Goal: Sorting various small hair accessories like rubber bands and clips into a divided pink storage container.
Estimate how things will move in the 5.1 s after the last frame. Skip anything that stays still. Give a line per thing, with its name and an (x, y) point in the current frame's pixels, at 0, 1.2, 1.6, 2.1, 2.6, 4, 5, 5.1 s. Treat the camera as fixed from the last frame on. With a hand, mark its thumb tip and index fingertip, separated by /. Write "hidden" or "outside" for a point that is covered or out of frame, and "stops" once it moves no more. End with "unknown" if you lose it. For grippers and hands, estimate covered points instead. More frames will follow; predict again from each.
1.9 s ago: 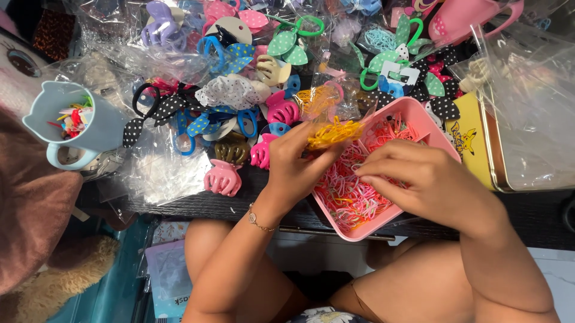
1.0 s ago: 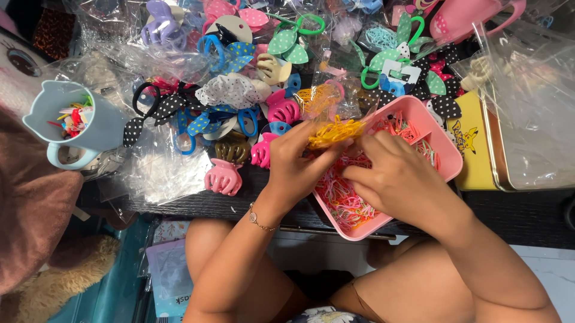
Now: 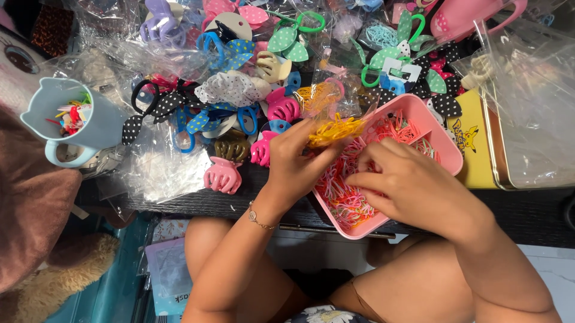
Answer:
right hand: (361, 191)/(349, 181) (363, 184)/(364, 180) (364, 189)/(360, 187) (348, 197)/(343, 192) (357, 198)/(354, 190) (342, 202)/(338, 204) (350, 199)/(347, 197) (348, 199)/(349, 199)

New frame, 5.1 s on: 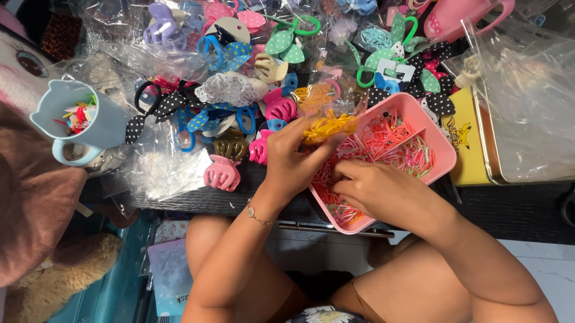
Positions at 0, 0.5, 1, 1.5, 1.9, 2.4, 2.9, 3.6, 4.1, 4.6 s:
small clear bag of yellow rubber bands: (330, 127) (330, 127) (331, 126) (344, 141) (353, 153) (351, 152) (353, 153) (348, 143) (391, 120) (386, 122)
yellow rubber band: hidden (342, 197) (355, 193) (397, 145) hidden hidden hidden hidden hidden hidden
left hand: (342, 133)/(329, 127) (342, 134)/(329, 128) (341, 134)/(331, 127) (340, 146)/(339, 134) (331, 149)/(347, 139) (349, 160)/(347, 144) (344, 159)/(353, 138) (354, 162)/(346, 124) (369, 191)/(335, 190) (357, 195)/(343, 187)
right hand: (344, 195)/(344, 195) (350, 198)/(352, 194) (366, 186)/(365, 189) (409, 138)/(410, 140) (383, 161)/(379, 152) (363, 165)/(369, 140) (341, 185)/(339, 154) (372, 136)/(375, 133) (421, 105)/(428, 102) (416, 107)/(419, 105)

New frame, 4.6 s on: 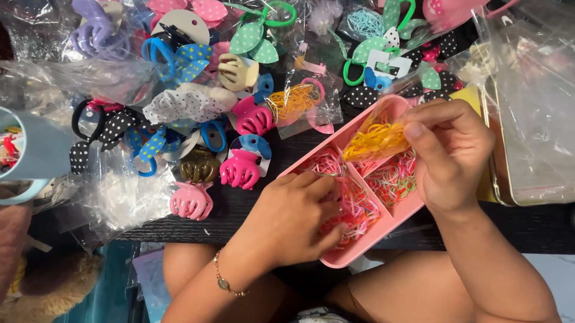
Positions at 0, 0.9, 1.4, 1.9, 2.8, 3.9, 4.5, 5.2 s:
small clear bag of yellow rubber bands: (377, 140) (375, 136) (360, 144) (338, 161) (338, 148) (301, 47) (313, 49) (326, 52)
small empty clear plastic bag: hidden hidden hidden hidden hidden hidden (104, 70) (324, 181)
left hand: (345, 226)/(330, 213) (323, 208)/(319, 190) (354, 218)/(335, 216) (307, 166)/(308, 162) (321, 178)/(296, 129) (213, 149)/(201, 139) (73, 158)/(47, 154) (289, 203)/(290, 193)
right hand: (413, 123)/(417, 120) (413, 122)/(420, 117) (385, 133)/(395, 129) (363, 163)/(366, 159) (372, 151)/(358, 164) (286, 139)/(274, 64) (118, 43)/(139, 44) (358, 191)/(372, 129)

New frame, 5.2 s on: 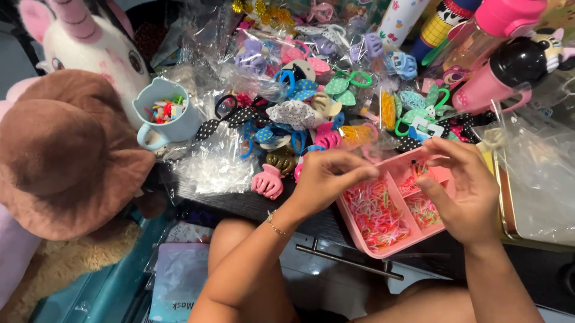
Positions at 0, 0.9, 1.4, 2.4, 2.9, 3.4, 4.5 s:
small empty clear plastic bag: (400, 166) (399, 167) (399, 173) (404, 183) (388, 164) (372, 155) (377, 159)
left hand: (375, 175)/(375, 171) (384, 170)/(393, 162) (384, 183)/(397, 161) (403, 206)/(409, 170) (388, 173)/(386, 148) (374, 162)/(371, 145) (383, 172)/(382, 144)
right hand: (420, 178)/(436, 140) (412, 167)/(415, 173) (403, 202)/(395, 173) (412, 189)/(400, 193) (434, 174)/(437, 166) (392, 196)/(393, 204) (437, 175)/(441, 164)

